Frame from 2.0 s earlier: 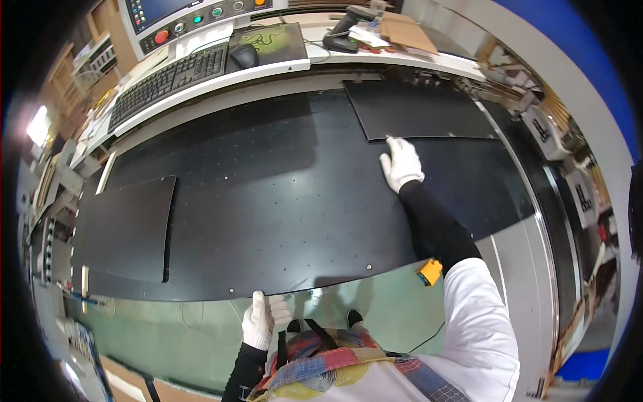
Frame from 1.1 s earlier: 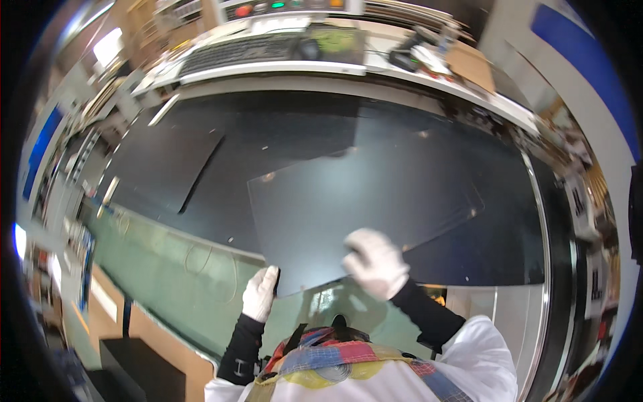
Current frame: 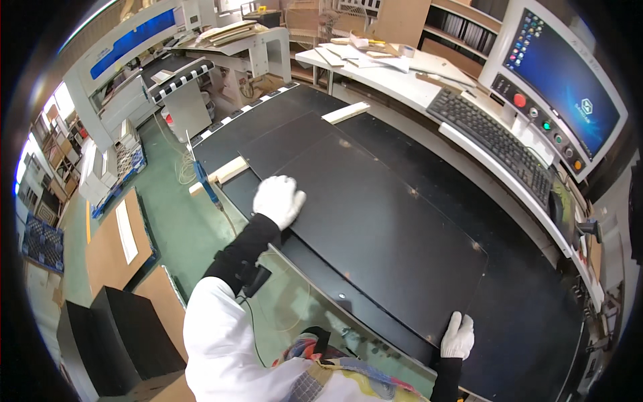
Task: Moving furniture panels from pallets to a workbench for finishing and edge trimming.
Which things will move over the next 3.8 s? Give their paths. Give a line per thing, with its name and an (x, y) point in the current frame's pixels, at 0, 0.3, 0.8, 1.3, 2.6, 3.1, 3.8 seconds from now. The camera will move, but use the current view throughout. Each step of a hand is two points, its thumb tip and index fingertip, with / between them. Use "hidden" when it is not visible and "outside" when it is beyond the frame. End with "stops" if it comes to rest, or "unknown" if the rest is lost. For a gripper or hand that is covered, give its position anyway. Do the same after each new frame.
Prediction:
black panel with drilled holes: (377, 231) (346, 206) (399, 237) hidden hidden hidden hidden
left hand: (297, 191)/(286, 189) (277, 165)/(274, 155) (358, 209)/(360, 195) outside outside outside unknown
right hand: (458, 314)/(466, 317) (416, 287)/(430, 288) (406, 298)/(407, 297) outside outside outside unknown

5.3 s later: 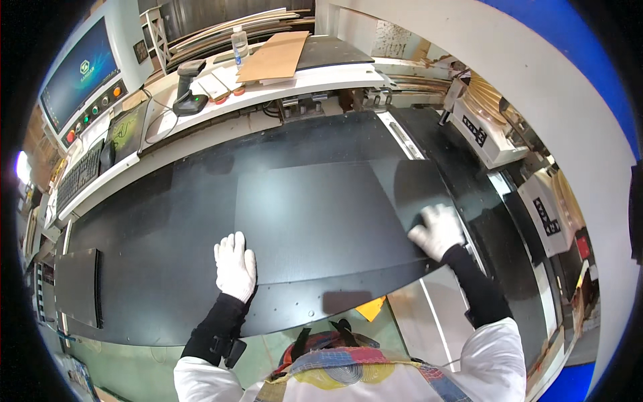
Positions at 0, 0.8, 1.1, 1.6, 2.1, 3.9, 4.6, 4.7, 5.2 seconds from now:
black rectangular panel: (327, 221) (360, 135) (364, 132) (363, 132) (363, 132) (364, 161) hidden hidden hidden
left hand: (250, 254)/(240, 235) (293, 164)/(284, 155) (303, 159)/(295, 153) (316, 157)/(305, 145) (317, 156)/(305, 145) (273, 331)/(262, 316) outside outside outside
right hand: (415, 233)/(426, 214) (395, 166)/(394, 153) (404, 164)/(402, 150) (414, 163)/(411, 149) (415, 163)/(411, 148) (332, 269)/(327, 250) (127, 382)/(118, 372) (108, 371)/(101, 361) (71, 328)/(71, 319)

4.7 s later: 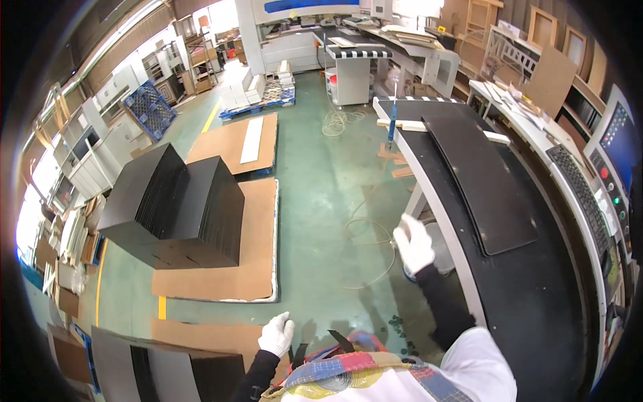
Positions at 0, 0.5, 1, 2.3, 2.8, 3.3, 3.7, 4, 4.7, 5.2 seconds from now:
blue air blow gun: (393, 116) (398, 120) (470, 93) (527, 165) (480, 164) (528, 230) (546, 220) (434, 125) hidden hidden
left hand: (291, 322)/(287, 315) (268, 233)/(267, 234) (297, 154)/(299, 155) (424, 143)/(432, 127) (426, 141)/(433, 127) (425, 139)/(432, 124) (421, 142)/(429, 126) (393, 143)/(402, 131) (295, 131)/(296, 132) (284, 122)/(283, 126)
right hand: (397, 231)/(406, 217) (390, 127)/(400, 131) (478, 90)/(478, 97) (525, 177)/(530, 192) (479, 182)/(491, 199) (523, 248)/(523, 270) (542, 233)/(540, 249) (433, 137)/(437, 148) (387, 67)/(393, 67) (347, 68)/(350, 69)

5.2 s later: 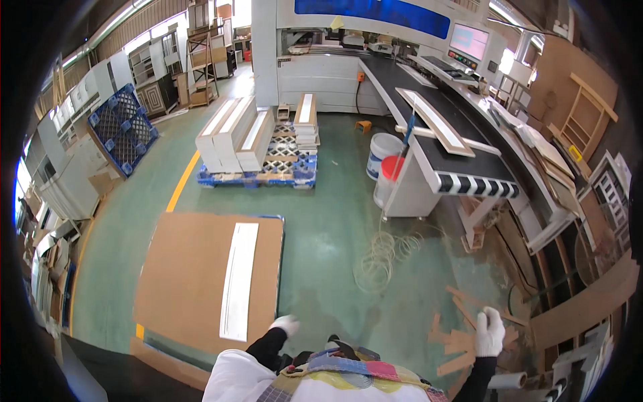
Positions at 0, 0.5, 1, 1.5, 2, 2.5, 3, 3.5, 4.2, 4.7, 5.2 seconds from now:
long white panel with brown frame: (305, 109) (305, 109) (305, 109) (305, 109) (310, 106) (307, 79) (330, 68) (358, 65) (384, 68) (384, 68) (396, 71)
long white panel with brown frame: (415, 75) (415, 75) (415, 75) (415, 75) (415, 75) (415, 75) (415, 73) (411, 76) (389, 75) (381, 71) (382, 68)
left hand: (300, 324)/(297, 321) (251, 308)/(248, 306) (309, 155)/(307, 158) (328, 132)/(326, 137) (326, 118)/(324, 123) (298, 79)/(300, 82) (308, 57)/(310, 58) (337, 48)/(339, 51) (357, 53)/(360, 57) (360, 56)/(362, 59) (363, 59)/(364, 60)
right hand: (484, 315)/(486, 311) (338, 169)/(339, 170) (343, 129)/(344, 132) (317, 123)/(322, 124) (316, 115)/(315, 119) (305, 80)/(304, 82) (411, 74)/(416, 75) (409, 77)/(411, 80) (380, 76)/(383, 77) (374, 72)/(377, 74) (373, 72)/(374, 76)

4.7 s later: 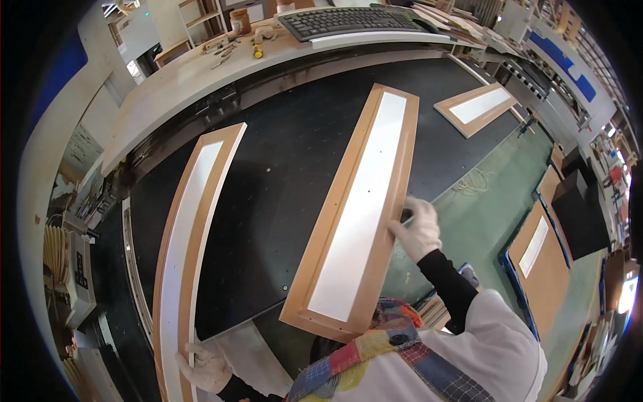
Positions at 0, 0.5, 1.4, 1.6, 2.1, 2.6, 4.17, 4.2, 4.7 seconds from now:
long white panel with brown frame: (181, 251) (185, 208) (212, 224) (215, 232) (230, 238) (267, 239) (158, 191) (158, 188) (152, 176)
long white panel with brown frame: (364, 206) (371, 196) (478, 109) (475, 108) (468, 110) (479, 105) stops
left hand: (180, 350)/(183, 339) (170, 337)/(177, 330) (248, 363)/(240, 347) (264, 358)/(253, 342) (279, 353)/(270, 335) (275, 297)/(263, 286) unknown
right hand: (393, 222)/(405, 209) (376, 235)/(372, 231) (486, 112)/(482, 113) (481, 110)/(477, 111) (474, 114)/(471, 124) (425, 98)/(419, 104) (262, 156)/(257, 138) (261, 155)/(256, 137) (256, 138)/(251, 122)

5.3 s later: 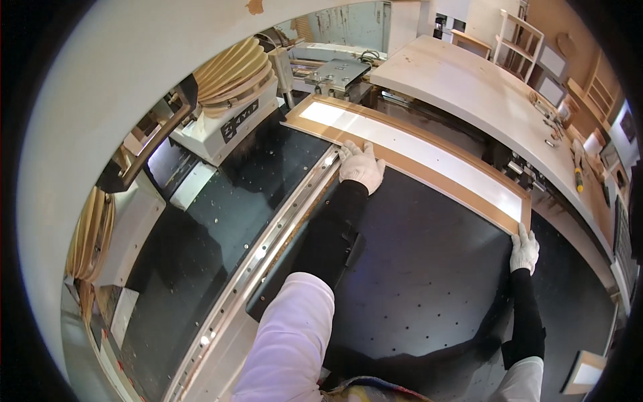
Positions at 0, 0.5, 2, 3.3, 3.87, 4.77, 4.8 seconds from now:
long white panel with brown frame: (417, 153) (418, 154) (443, 162) hidden hidden hidden hidden
left hand: (380, 162)/(364, 143) (380, 160)/(363, 142) (372, 192)/(366, 167) unknown
right hand: (515, 238)/(522, 225) (515, 239)/(522, 227) (487, 299)/(503, 286) outside outside unknown

